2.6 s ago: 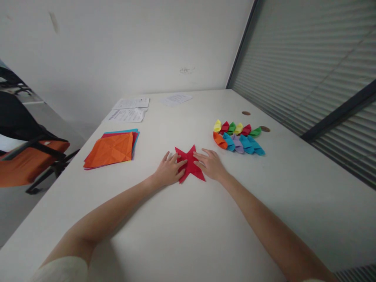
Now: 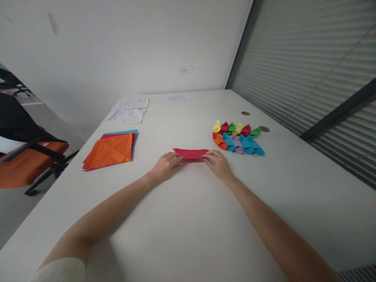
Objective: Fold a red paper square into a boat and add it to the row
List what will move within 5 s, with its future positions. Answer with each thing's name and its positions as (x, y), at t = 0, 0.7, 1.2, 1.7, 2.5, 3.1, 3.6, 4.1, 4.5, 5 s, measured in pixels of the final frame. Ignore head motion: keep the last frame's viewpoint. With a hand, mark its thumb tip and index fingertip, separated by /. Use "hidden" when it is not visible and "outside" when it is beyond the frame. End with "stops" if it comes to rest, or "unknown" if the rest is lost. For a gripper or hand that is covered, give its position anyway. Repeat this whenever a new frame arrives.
left hand: (182, 166)/(185, 159) (180, 166)/(181, 166) (180, 165)/(179, 167) (177, 161)/(176, 163) (178, 162)/(179, 163) (193, 180)/(191, 170) (191, 178)/(190, 168) (184, 171)/(190, 168) (183, 166)/(185, 162) (182, 165)/(184, 164)
right hand: (204, 158)/(200, 157) (199, 166)/(196, 166) (200, 164)/(199, 167) (199, 161)/(197, 161) (200, 161)/(199, 162) (200, 161)/(199, 161) (201, 161)/(200, 161) (203, 160)/(203, 161) (201, 162)/(201, 162) (201, 160)/(199, 161)

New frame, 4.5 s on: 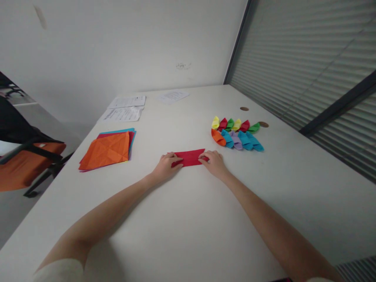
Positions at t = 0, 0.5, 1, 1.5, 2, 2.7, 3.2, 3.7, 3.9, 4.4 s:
left hand: (182, 165)/(183, 160) (180, 164)/(182, 162) (179, 162)/(182, 162) (181, 166)/(183, 166) (192, 179)/(187, 167) (184, 174)/(186, 166) (184, 174)/(186, 164) (179, 166)/(182, 165) (179, 164)/(180, 164) (185, 172)/(182, 163)
right hand: (200, 159)/(199, 159) (200, 158)/(198, 159) (200, 158)/(199, 159) (200, 158)/(200, 159) (201, 157)/(200, 157) (200, 163)/(195, 161) (197, 160)/(196, 161) (194, 164)/(194, 163) (193, 165)/(193, 162) (186, 175)/(187, 160)

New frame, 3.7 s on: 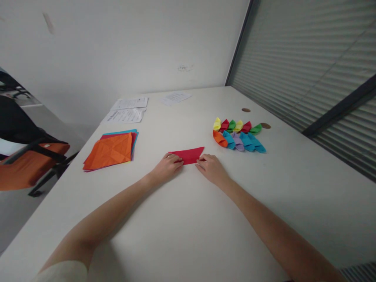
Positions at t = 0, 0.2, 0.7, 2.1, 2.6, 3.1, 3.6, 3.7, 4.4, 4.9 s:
left hand: (181, 167)/(184, 166) (181, 165)/(182, 165) (187, 173)/(184, 164) (187, 173)/(185, 160) (187, 174)/(190, 161) (186, 172)/(188, 161) (186, 173)/(188, 161) (187, 174)/(188, 160) (185, 169)/(182, 157) (183, 170)/(185, 161)
right hand: (196, 165)/(196, 164) (194, 166)/(195, 163) (188, 175)/(189, 161) (189, 172)/(192, 161) (185, 175)/(188, 163) (191, 171)/(194, 166) (203, 160)/(205, 164) (200, 161)/(199, 161) (191, 171)/(191, 160) (193, 170)/(191, 162)

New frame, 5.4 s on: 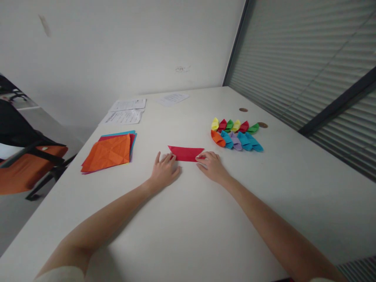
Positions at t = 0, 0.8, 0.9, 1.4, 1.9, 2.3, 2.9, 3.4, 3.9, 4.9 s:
left hand: (179, 167)/(178, 157) (183, 172)/(186, 163) (183, 172)/(186, 163) (184, 173)/(188, 164) (185, 176)/(192, 171) (186, 178)/(193, 172) (185, 177)/(191, 173) (185, 177)/(191, 171) (189, 184)/(191, 173) (188, 181)/(191, 173)
right hand: (198, 164)/(195, 160) (193, 170)/(191, 163) (193, 170)/(191, 162) (195, 171)/(189, 167) (193, 170)/(190, 169) (193, 167)/(191, 168) (191, 166)/(193, 167) (192, 166)/(194, 167) (192, 166)/(194, 168) (191, 164)/(194, 167)

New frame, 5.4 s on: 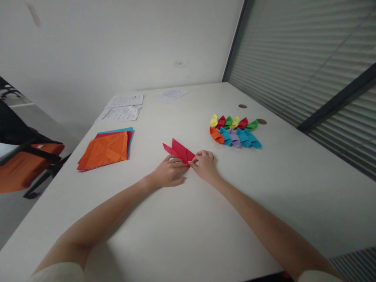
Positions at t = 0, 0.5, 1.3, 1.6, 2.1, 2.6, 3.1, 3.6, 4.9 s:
red origami paper: (184, 154) (184, 154) (184, 155) (184, 154) (184, 155) (184, 154) (176, 159) (175, 157) (172, 158)
left hand: (185, 178)/(190, 170) (184, 177)/(190, 169) (182, 175)/(190, 170) (183, 176)/(189, 170) (178, 170)/(189, 166) (179, 169)/(188, 169) (183, 176)/(190, 173) stops

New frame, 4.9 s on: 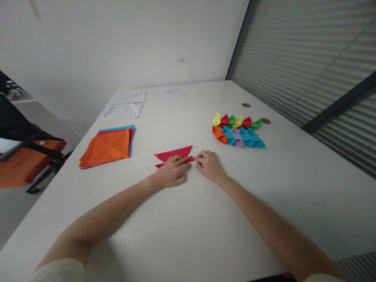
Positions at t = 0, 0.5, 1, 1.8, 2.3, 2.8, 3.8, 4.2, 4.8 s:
red origami paper: (175, 157) (180, 154) (183, 152) stops

